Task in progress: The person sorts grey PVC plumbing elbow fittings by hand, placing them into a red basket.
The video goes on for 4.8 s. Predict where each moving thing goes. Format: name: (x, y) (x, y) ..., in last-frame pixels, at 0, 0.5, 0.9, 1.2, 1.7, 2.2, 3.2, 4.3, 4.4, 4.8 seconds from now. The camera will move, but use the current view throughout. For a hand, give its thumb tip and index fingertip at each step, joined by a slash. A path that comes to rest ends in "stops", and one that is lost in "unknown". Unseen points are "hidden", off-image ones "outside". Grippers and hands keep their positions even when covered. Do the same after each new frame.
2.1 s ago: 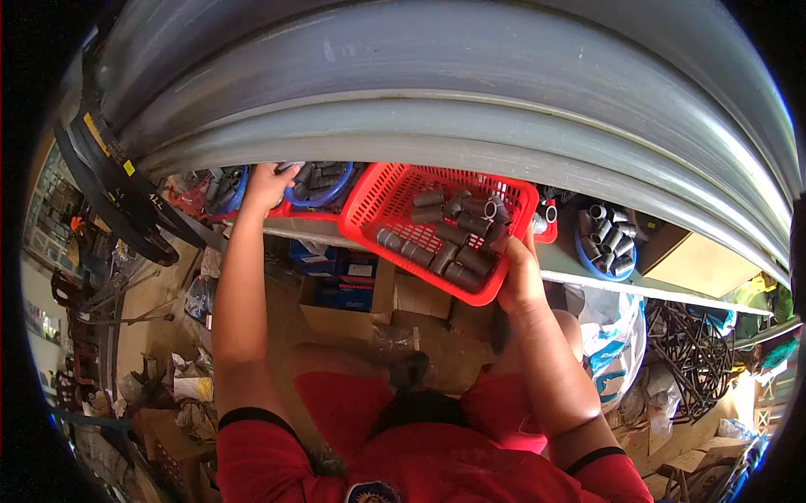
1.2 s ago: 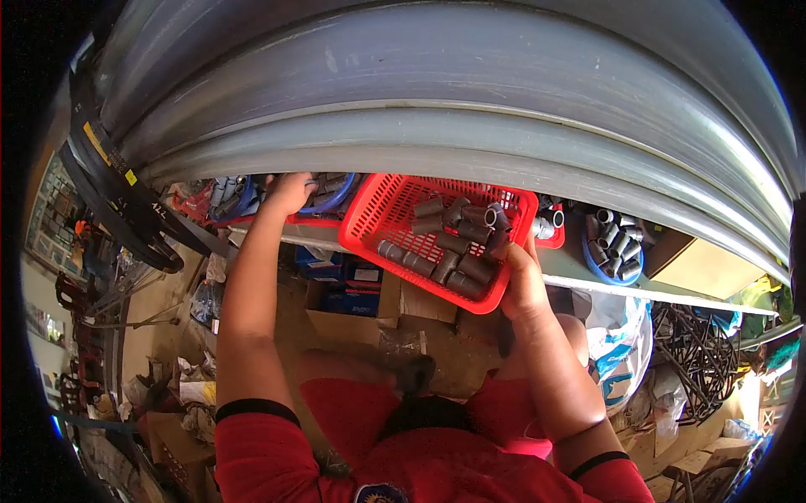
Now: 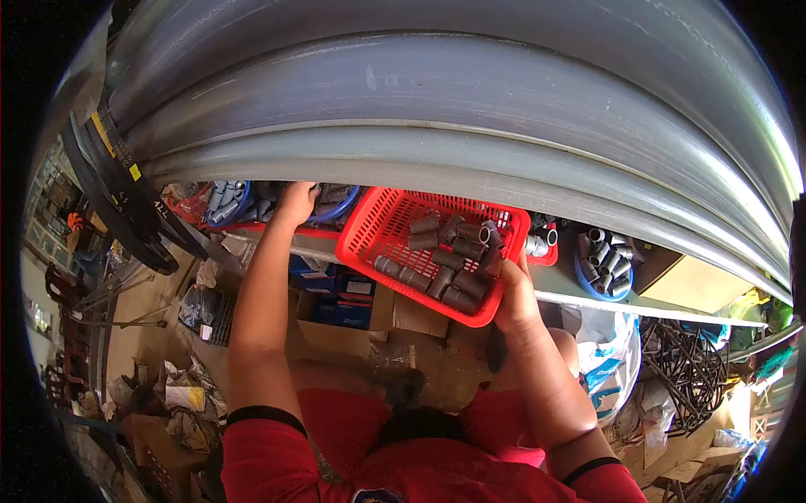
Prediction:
red plastic basket: (432, 251) (434, 253) (421, 258) (421, 259) (425, 258) (425, 257) (410, 263) (425, 261) stops
grey threaded PVC adapter: (387, 265) (389, 267) (384, 269) (379, 271) (373, 274) (372, 269) hidden (372, 275) stops
grey threaded PVC adapter: (414, 279) (417, 280) (408, 289) (402, 296) (403, 286) (401, 281) hidden (400, 286) stops
grey PVC coupling: (441, 282) (442, 283) (429, 294) (430, 298) (429, 288) (426, 284) hidden (426, 287) stops
grey PVC socket fitting: (460, 301) (462, 301) (452, 312) (453, 314) (459, 309) (455, 305) (443, 317) (455, 309) stops
grey PVC socket fitting: (471, 285) (474, 286) (461, 297) (463, 300) (467, 292) (465, 288) (453, 301) (465, 292) stops
grey PVC reducer: (447, 259) (450, 260) (436, 270) (444, 269) (458, 267) (455, 262) (440, 274) (454, 265) stops
grey PVC coupling: (469, 249) (470, 249) (455, 259) (434, 266) (344, 218) (292, 192) hidden hidden hidden hidden
grey PVC coupling: (423, 240) (425, 242) (420, 249) (416, 254) (410, 264) (409, 260) hidden hidden hidden hidden
grey PVC reducer: (424, 224) (426, 225) (418, 230) (411, 233) (400, 239) (400, 237) hidden (390, 246) stops
grey PVC reducer: (451, 228) (453, 229) (429, 239) (426, 238) (430, 234) (429, 231) (409, 242) (417, 233) stops
grey threaded PVC adapter: (470, 233) (472, 232) (451, 241) (458, 244) (465, 245) (462, 241) (444, 256) (456, 249) stops
grey threaded PVC adapter: (490, 234) (492, 234) (476, 241) (481, 243) (486, 239) (483, 235) (468, 245) (481, 239) stops
dark grey PVC fitting: (490, 262) (492, 262) (479, 269) (480, 273) (484, 272) (480, 267) (467, 276) (481, 268) stops
left hand: (317, 191)/(317, 170) (307, 176)/(303, 178) (421, 285)/(429, 259) (418, 273)/(424, 250) (290, 171)/(273, 162) (300, 193)/(288, 182) (418, 292)/(427, 262) (323, 159)/(314, 141) (316, 154)/(313, 139) (317, 151)/(315, 136)
right hand: (494, 266)/(497, 228) (497, 267)/(499, 230) (483, 281)/(492, 228) (487, 284)/(490, 233) (490, 277)/(495, 233) (488, 273)/(491, 229) (475, 283)/(477, 237) (485, 279)/(502, 225) stops

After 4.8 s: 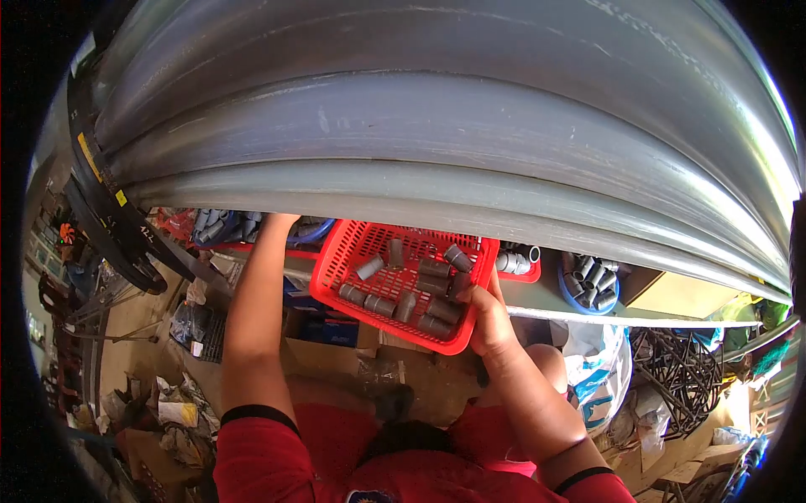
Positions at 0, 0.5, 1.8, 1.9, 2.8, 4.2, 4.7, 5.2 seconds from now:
grey PVC coupling: (405, 306) (403, 310) (396, 311) (398, 309) (399, 308) (295, 209) (288, 215) hidden
grey PVC reducer: (370, 267) hidden (359, 288) (362, 286) (367, 286) stops
left hand: (299, 172)/(298, 156) (404, 306)/(412, 276) (298, 179)/(291, 158) (303, 185)/(294, 164) (377, 268)/(382, 243) (297, 204)/(289, 205) (297, 209)/(288, 210) (398, 320)/(410, 304)

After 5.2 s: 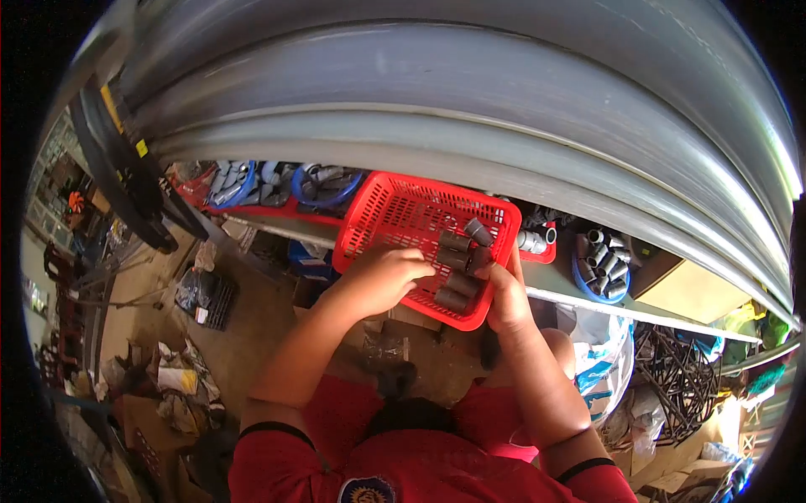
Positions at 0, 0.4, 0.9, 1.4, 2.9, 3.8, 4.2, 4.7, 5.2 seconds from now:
grey threaded PVC adapter: (398, 279) (394, 282) (295, 176) (298, 172) (296, 183) hidden hidden hidden hidden
grey PVC reducer: (391, 249) (389, 248) (385, 247) (381, 245) (381, 245) (379, 246) (341, 196) (315, 187) (310, 179)
left hand: (416, 287)/(429, 271) (389, 290)/(405, 274) (300, 183)/(290, 161) (302, 167)/(291, 166) (296, 187)/(293, 174) (381, 261)/(383, 239) (350, 209)/(347, 182) (314, 194)/(319, 181) (319, 181)/(324, 169)
right hand: (483, 272)/(494, 222) (481, 280)/(483, 236) (491, 278)/(493, 239) (487, 271)/(492, 230) (487, 270)/(491, 232) (481, 276)/(490, 226) (484, 278)/(490, 231) (484, 275)/(499, 226) (486, 273)/(497, 224)

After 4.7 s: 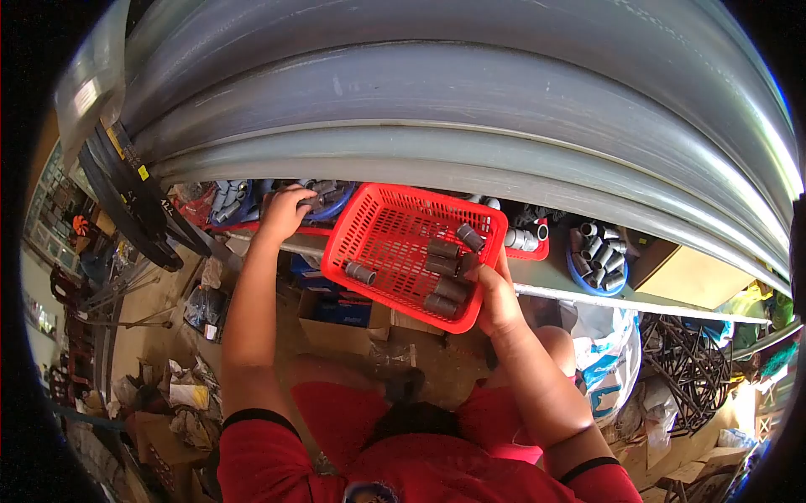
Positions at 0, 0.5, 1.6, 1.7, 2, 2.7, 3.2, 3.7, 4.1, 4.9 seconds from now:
grey threaded PVC adapter: (360, 273) (360, 269) (343, 190) (318, 185) (311, 192) (304, 192) hidden hidden hidden hidden
left hand: (309, 207)/(313, 195) (312, 195)/(316, 184) (353, 208)/(351, 188) (323, 182)/(318, 161) (313, 199)/(318, 181) (314, 195)/(311, 179) (327, 199)/(322, 188) (343, 198)/(342, 180) (337, 191)/(332, 183) (318, 180)/(306, 165)

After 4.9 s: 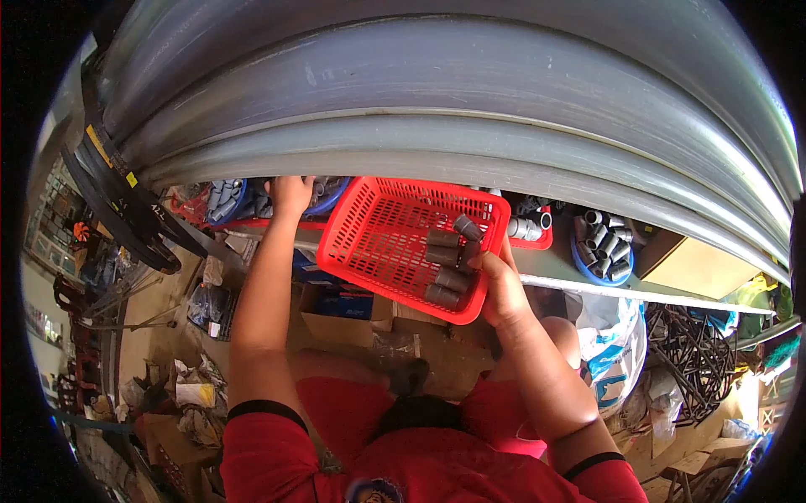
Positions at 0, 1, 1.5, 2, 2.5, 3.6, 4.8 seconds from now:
red plastic basket: (414, 246) (412, 247) (412, 248) (397, 256) (370, 296) (391, 265) (394, 277)
grey PVC socket fitting: (442, 297) (442, 299) (441, 299) (435, 306) (414, 338) (433, 315) (433, 320)
grey PVC socket fitting: (453, 280) (453, 283) (452, 283) (444, 289) (421, 321) (442, 298) (440, 304)
grey PVC reducer: (442, 255) (441, 258) (440, 257) (434, 263) (401, 294) (385, 255) hidden
grey threaded PVC adapter: (443, 239) (442, 240) (441, 241) (427, 245) hidden (292, 185) hidden
grey threaded PVC adapter: (467, 228) (465, 230) (465, 229) (451, 231) (416, 262) (443, 238) (437, 252)
dark grey PVC fitting: (470, 255) (469, 258) (468, 257) (456, 261) (429, 295) (454, 270) (450, 276)
left hand: (312, 174)/(299, 158) (305, 174)/(308, 168) (313, 176)/(310, 166) (403, 296)/(418, 261) (390, 304)/(389, 284) (303, 189)/(305, 181) (332, 154)/(329, 140)
right hand: (476, 262)/(485, 213) (475, 264)/(483, 215) (474, 263)/(481, 216) (465, 272)/(466, 219) (435, 306)/(431, 250) (461, 276)/(456, 241) (452, 281)/(461, 227)

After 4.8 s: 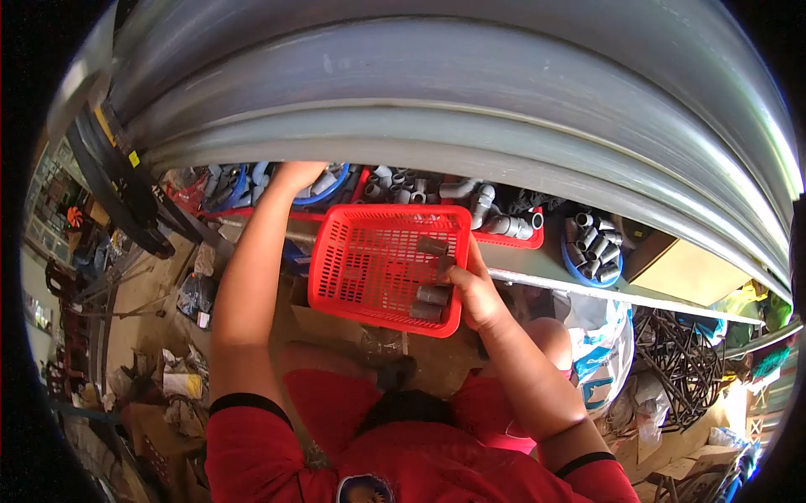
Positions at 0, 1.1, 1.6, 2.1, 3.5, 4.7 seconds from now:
red plastic basket: (389, 268) (379, 261) (382, 265) (375, 274) (363, 257) (346, 275)
grey PVC socket fitting: (426, 312) (417, 305) (420, 309) (416, 317) (399, 299) (276, 173)
grey threaded PVC adapter: (432, 245) (419, 240) (422, 243) (416, 250) (401, 229) (379, 249)
dark grey PVC fitting: (443, 269) (426, 262) (435, 262) (431, 272) (406, 250) (385, 269)
left hand: (333, 146)/(330, 132) (345, 149)/(337, 129) (406, 304)/(414, 279) (410, 310)/(411, 289) (372, 275)/(368, 250) (285, 165)/(286, 166)
right hand: (446, 273)/(457, 222) (431, 267)/(444, 216) (438, 272)/(438, 222) (436, 283)/(439, 228) (420, 267)/(425, 216) (397, 281)/(401, 233)

